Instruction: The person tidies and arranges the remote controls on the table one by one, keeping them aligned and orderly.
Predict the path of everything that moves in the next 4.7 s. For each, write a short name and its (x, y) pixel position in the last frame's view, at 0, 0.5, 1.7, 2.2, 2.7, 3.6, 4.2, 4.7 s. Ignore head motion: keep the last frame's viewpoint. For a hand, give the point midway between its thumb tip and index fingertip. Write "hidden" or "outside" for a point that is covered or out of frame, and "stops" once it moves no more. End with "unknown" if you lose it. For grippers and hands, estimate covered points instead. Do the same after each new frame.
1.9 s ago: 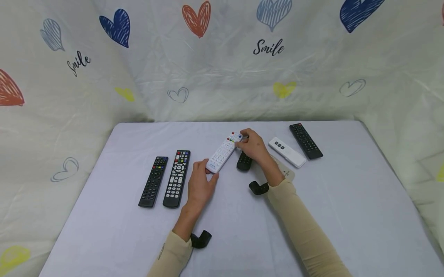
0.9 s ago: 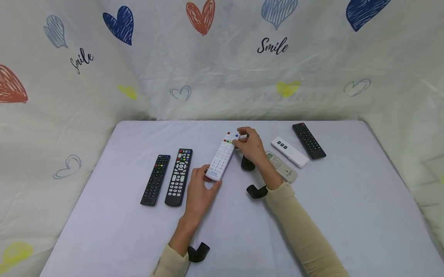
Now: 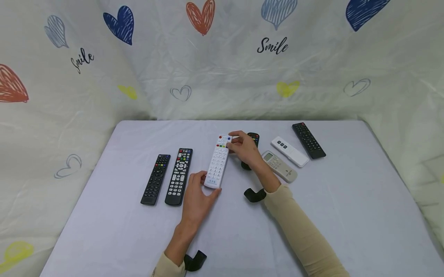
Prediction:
white remote with colored buttons: (219, 162) (215, 165) (209, 174) (206, 176) stops
left hand: (219, 182) (216, 185) (212, 195) (210, 197) (210, 198) (209, 199) (209, 199) (217, 194)
right hand: (233, 139) (230, 142) (221, 151) (219, 153) (216, 155) (216, 157) (217, 157) (221, 154)

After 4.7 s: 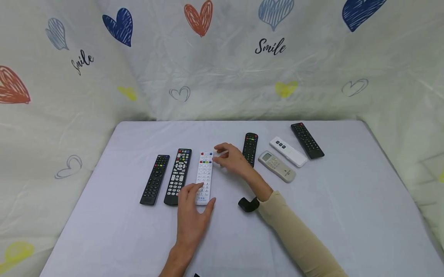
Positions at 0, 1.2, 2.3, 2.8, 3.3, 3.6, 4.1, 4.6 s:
left hand: (216, 194) (238, 181) (246, 174) (248, 172) (250, 170) stops
right hand: (220, 154) (246, 137) (259, 134) (262, 135) (260, 135) (259, 134) (257, 135) (257, 138)

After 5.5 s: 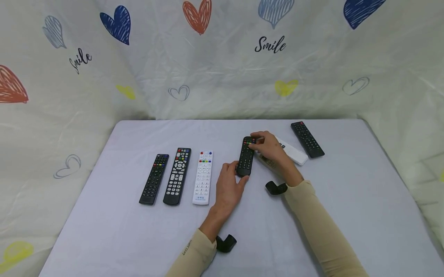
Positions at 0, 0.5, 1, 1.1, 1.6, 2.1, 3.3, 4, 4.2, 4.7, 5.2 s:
short rounded black remote: (246, 157) (244, 158) (240, 160) (239, 161) (237, 165) (235, 168) (230, 177) stops
left hand: (250, 170) (247, 171) (244, 175) (244, 176) (242, 180) (240, 185) (236, 195) stops
right hand: (257, 140) (254, 140) (250, 141) (249, 142) (246, 145) (243, 149) (235, 158) stops

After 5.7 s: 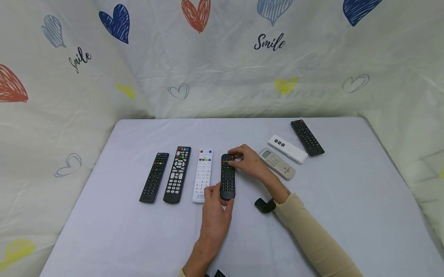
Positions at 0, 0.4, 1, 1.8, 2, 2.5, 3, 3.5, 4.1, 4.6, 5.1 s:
beige remote with display: (277, 164) (277, 164) (277, 164) (277, 164) (277, 164) (275, 164) (274, 167) (269, 170) stops
left hand: (233, 193) (234, 193) (255, 190) (266, 189) (266, 189) (267, 189) (269, 186) (272, 184) stops
right hand: (234, 158) (239, 154) (257, 144) (277, 145) (279, 146) (282, 149) (282, 151) (278, 154) (274, 153) (273, 157) (274, 159)

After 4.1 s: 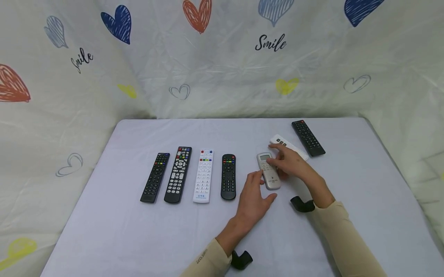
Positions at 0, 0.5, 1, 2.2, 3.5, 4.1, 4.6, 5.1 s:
beige remote with display: (269, 171) (269, 171) (268, 174) (262, 174) (255, 176) stops
left hand: (276, 182) (276, 184) (273, 183) (267, 184) (261, 186) stops
right hand: (275, 154) (274, 158) (275, 160) (269, 160) (263, 161) stops

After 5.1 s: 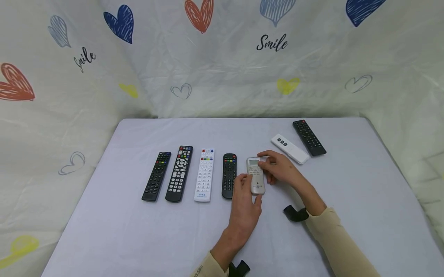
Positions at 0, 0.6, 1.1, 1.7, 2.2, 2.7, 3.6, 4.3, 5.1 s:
slim white remote with black buttons: (291, 149) (291, 149) (291, 149) (291, 149) (291, 151) (291, 150) (289, 153) (291, 156) (294, 161)
left hand: (264, 186) (273, 177) (279, 172) (286, 168) (292, 165) (293, 162) (290, 157) stops
right hand: (265, 161) (279, 156) (295, 154) (304, 157) (309, 158) (307, 160) (310, 160) (312, 161) (309, 170)

